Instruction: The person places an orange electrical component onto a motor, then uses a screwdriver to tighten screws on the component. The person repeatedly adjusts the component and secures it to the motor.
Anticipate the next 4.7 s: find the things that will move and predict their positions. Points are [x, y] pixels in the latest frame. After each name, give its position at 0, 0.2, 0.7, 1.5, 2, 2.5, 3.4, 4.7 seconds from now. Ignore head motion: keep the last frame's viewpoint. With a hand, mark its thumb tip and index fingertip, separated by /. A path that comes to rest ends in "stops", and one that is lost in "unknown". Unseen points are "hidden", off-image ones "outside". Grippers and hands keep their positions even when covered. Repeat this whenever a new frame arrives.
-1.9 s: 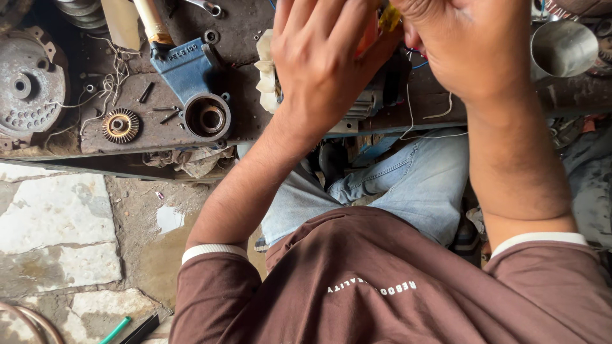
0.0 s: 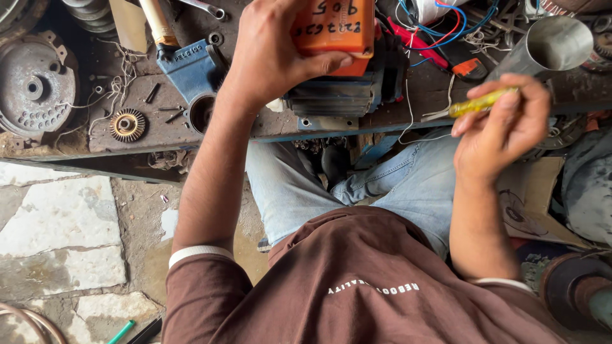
motor with orange terminal box: [335, 59] [332, 60] [335, 62] [323, 65] [313, 70] [317, 86] [331, 79] [345, 70]
yellow-handled screwdriver: [469, 106] [465, 128] [452, 136] [366, 149] [346, 158] [375, 132] [374, 163] [384, 171]
left hand: [340, 60]/outside [338, 62]/outside [327, 82]/[303, 10] [331, 83]/[267, 40] [322, 89]/[257, 56] [337, 143]/[271, 103] [320, 120]/[296, 20] [181, 139]/[164, 137]
right hand: [513, 93]/[503, 84] [501, 112]/[493, 108] [471, 109]/[457, 112] [348, 145]/[359, 130] [307, 164]/[358, 105] [345, 136]/[364, 83] [356, 162]/[371, 137] [368, 165]/[371, 166]

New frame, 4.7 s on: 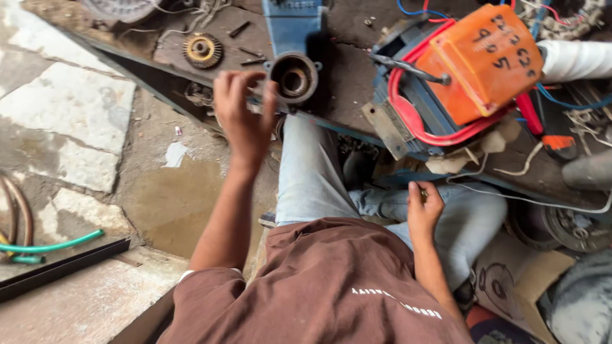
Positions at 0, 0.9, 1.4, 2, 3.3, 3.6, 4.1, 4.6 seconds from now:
left hand: [273, 79]/[260, 71] [280, 67]/[276, 61] [464, 118]/[491, 103] [475, 109]/[505, 100] [477, 114]/[498, 100] [466, 112]/[502, 98] [469, 113]/[499, 102] [471, 115]/[507, 85]

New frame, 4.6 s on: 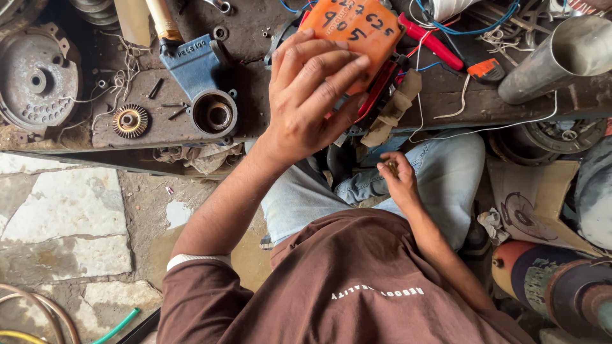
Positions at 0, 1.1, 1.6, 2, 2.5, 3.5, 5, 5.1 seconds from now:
motor with orange terminal box: [358, 57] [355, 60] [357, 60] [354, 60] [353, 55] [351, 69] [356, 65] [354, 75]
yellow-handled screwdriver: [391, 167] [384, 28] [386, 24] [383, 23] [383, 9] [388, 8] [388, 30] [384, 24]
left hand: [359, 94]/[366, 59] [375, 60]/[370, 39] [376, 56]/[366, 42] [367, 56]/[363, 43] [380, 38]/[358, 18] [372, 46]/[368, 20] [384, 57]/[381, 35] [377, 62]/[376, 43]
right hand: [378, 166]/[380, 160] outside outside [411, 1]/outside outside outside/[426, 8] [394, 13]/[425, 2] [394, 16]/[394, 7]

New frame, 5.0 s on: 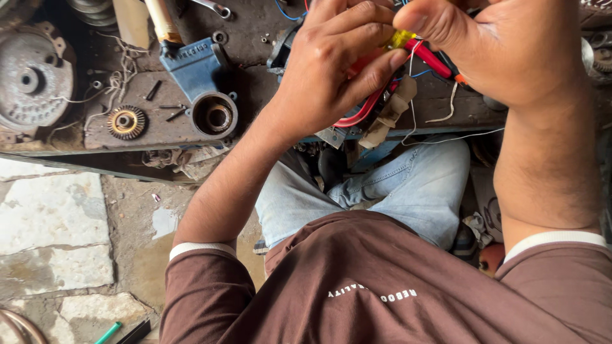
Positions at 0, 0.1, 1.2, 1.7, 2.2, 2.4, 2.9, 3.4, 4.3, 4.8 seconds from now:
motor with orange terminal box: [365, 72] [364, 81] [358, 66] [360, 80] [374, 69] [374, 69] [366, 83] [344, 56] [358, 48] [361, 40]
yellow-handled screwdriver: [400, 39] [400, 33] [395, 24] [404, 35] [391, 34] [391, 37] [399, 35] [392, 46] hidden hidden
left hand: [397, 64]/[394, 43] [390, 69]/[388, 51] [391, 46]/[375, 28] [392, 65]/[392, 33] [405, 54]/[375, 34] [404, 48]/[377, 30] [382, 71]/[381, 40] [345, 86]/outside [375, 84]/outside [376, 73]/outside
right hand: [407, 23]/[434, 14] [413, 26]/[409, 17] [418, 7]/[408, 14] [442, 14]/[438, 27] outside/[412, 19] [422, 3]/[423, 21] [433, 7]/[413, 27] outside/[417, 13] outside/[409, 16] [444, 49]/[434, 77]

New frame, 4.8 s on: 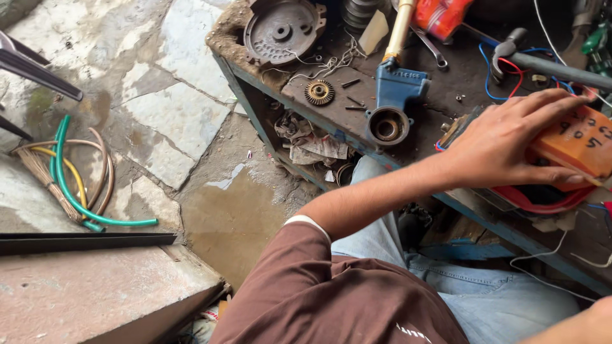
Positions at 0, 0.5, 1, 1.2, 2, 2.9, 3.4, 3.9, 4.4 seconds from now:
motor with orange terminal box: [555, 153] [545, 151] [561, 168] [561, 168] [574, 164] [580, 166] [581, 164] [564, 164] [576, 178]
yellow-handled screwdriver: hidden hidden outside [605, 329] outside outside outside outside outside
left hand: [569, 183]/[583, 99] [547, 160]/[565, 101] [433, 218]/[438, 197] [389, 170]/[382, 145] [398, 155]/[381, 118] [391, 140]/[371, 101] [480, 186]/[482, 121] [539, 188]/[536, 132] [554, 213]/[544, 149]
right hand: outside/[600, 226] outside/[582, 290] [608, 329]/[595, 333] [592, 308]/[597, 314] [563, 227]/outside [599, 226]/outside [581, 225]/outside outside outside

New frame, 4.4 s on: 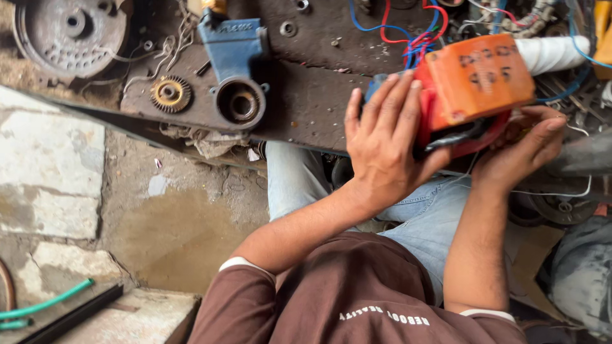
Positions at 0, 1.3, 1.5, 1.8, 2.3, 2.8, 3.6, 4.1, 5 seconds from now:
motor with orange terminal box: [459, 96] [481, 105] [471, 105] [475, 103] [474, 99] [419, 88] [420, 86] [388, 50] [435, 105]
yellow-handled screwdriver: [521, 131] [561, 128] [568, 127] [579, 131] [569, 141] [465, 207] [411, 195] hidden hidden
left hand: [450, 147]/[416, 83] [455, 202]/[425, 140] [448, 204]/[424, 143] [456, 197]/[418, 144] [439, 180]/[440, 127] [341, 97]/[320, 52] [433, 104]/[430, 41] [398, 30]/outside [430, 134]/[445, 30]
right hand: [562, 127]/[527, 121] [573, 104]/[551, 75] [586, 131]/[568, 98] outside/[561, 138] outside/[550, 151] [484, 209]/[450, 213] [399, 191]/[404, 202] [397, 189]/[398, 204] [396, 183]/[399, 197]

